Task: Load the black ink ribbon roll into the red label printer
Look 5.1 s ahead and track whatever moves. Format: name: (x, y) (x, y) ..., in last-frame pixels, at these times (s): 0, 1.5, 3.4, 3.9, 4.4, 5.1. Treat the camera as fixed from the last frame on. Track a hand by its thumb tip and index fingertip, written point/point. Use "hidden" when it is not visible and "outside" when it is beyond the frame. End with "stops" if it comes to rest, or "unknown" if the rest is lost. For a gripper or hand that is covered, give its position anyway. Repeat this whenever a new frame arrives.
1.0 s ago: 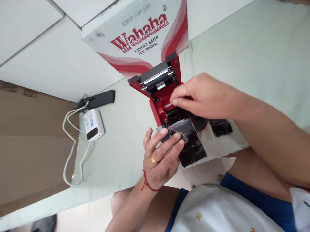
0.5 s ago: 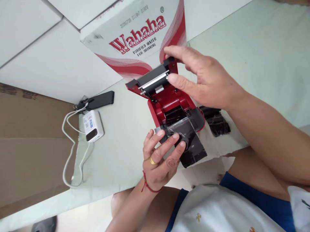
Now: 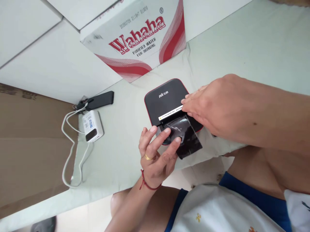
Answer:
black ink ribbon roll: (183, 134) (183, 135) hidden (222, 91) (236, 115) (236, 115)
black ink ribbon roll: (216, 127) (216, 127) (216, 127) (216, 127) (211, 113) (174, 112)
left hand: (171, 147)/(178, 141) (150, 130)/(143, 111) (159, 130)/(150, 105) (158, 130)/(150, 107) stops

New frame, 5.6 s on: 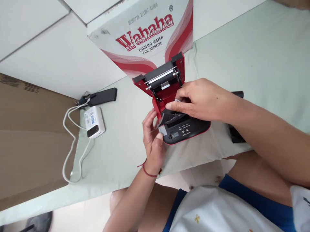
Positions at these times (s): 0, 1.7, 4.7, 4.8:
red and black label printer: (178, 110) (177, 108) (181, 109) (185, 110)
black ink ribbon roll: (175, 113) (187, 131) (181, 114) (185, 113)
left hand: (161, 135)/(154, 112) (180, 153)/(186, 143) (168, 130)/(158, 101) (168, 128)/(164, 104)
right hand: (166, 103)/(181, 108) (217, 117)/(210, 117) (188, 102)/(185, 105) (197, 105)/(193, 107)

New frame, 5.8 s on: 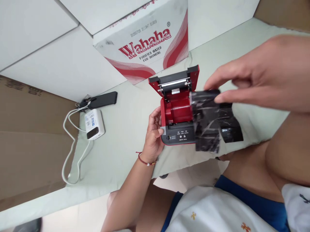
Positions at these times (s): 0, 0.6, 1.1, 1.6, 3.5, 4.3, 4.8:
red and black label printer: (180, 112) (180, 112) (179, 111) (181, 114) (180, 115) (172, 115) (172, 114)
black ink ribbon roll: (232, 129) (225, 110) (243, 112) (187, 119) (180, 138) stops
black ink ribbon roll: (206, 110) (209, 116) stops
left hand: (164, 129)/(161, 108) (163, 128)/(161, 108) (163, 139)/(158, 109) (177, 147)/(161, 116) (163, 133)/(165, 116) (159, 131)/(151, 115) (158, 131)/(142, 108)
right hand: (210, 95)/(207, 88) (229, 99)/(220, 91) (232, 106)/(220, 97) (194, 113)/(183, 110) unknown

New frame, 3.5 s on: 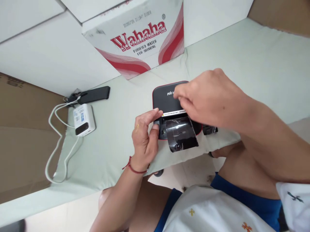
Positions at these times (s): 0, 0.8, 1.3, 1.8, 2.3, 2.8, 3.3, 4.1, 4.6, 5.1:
red and black label printer: (174, 108) (166, 109) (166, 109) (164, 106) (172, 107) stops
black ink ribbon roll: (181, 133) (181, 133) (181, 133) (181, 133) (175, 120) (170, 109) (222, 102) (227, 118) stops
black ink ribbon roll: (210, 130) (210, 130) (210, 130) (210, 130) (210, 130) (210, 130) (210, 130) (209, 105) (171, 114) (171, 116)
left hand: (156, 126)/(157, 109) (152, 124)/(144, 108) (151, 125)/(134, 101) (153, 125)/(138, 105) (156, 123)/(153, 109) (155, 122)/(154, 111) (154, 122)/(154, 112) (154, 122)/(153, 112) (155, 122)/(155, 112) (170, 143)/(164, 123)

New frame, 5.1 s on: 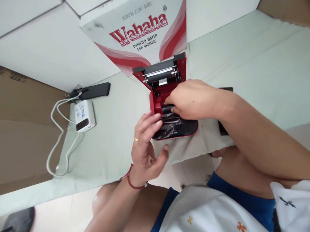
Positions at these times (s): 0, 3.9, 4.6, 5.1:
black ink ribbon roll: (225, 110) (225, 110) (225, 101) (191, 111)
black ink ribbon roll: (170, 116) (221, 59) (197, 90) (197, 90)
left hand: (166, 144)/(160, 123) (155, 121)/(150, 102) stops
right hand: (177, 107)/(173, 109) outside/(218, 20) (219, 91)/(216, 90) (191, 105)/(189, 111)

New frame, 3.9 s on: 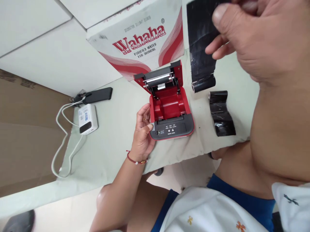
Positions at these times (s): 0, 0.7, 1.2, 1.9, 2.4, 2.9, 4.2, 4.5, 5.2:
black ink ribbon roll: (220, 106) (219, 104) (185, 113) (169, 119) (173, 121) (175, 126) (178, 137) (178, 137) (175, 118)
black ink ribbon roll: (203, 72) (195, 95) stops
left hand: (154, 123)/(149, 106) (154, 123)/(149, 106) (153, 123)/(149, 106) (160, 140)/(151, 116) (170, 147)/(178, 139) (171, 157)/(180, 156) (153, 129)/(130, 97) (154, 126)/(136, 99) (153, 122)/(149, 105)
right hand: (214, 13)/(206, 36) (215, 94)/(213, 93) (186, 108)/(184, 113) (167, 106)/(161, 109) (167, 69)/(156, 70) (173, 92)/(173, 98) unknown

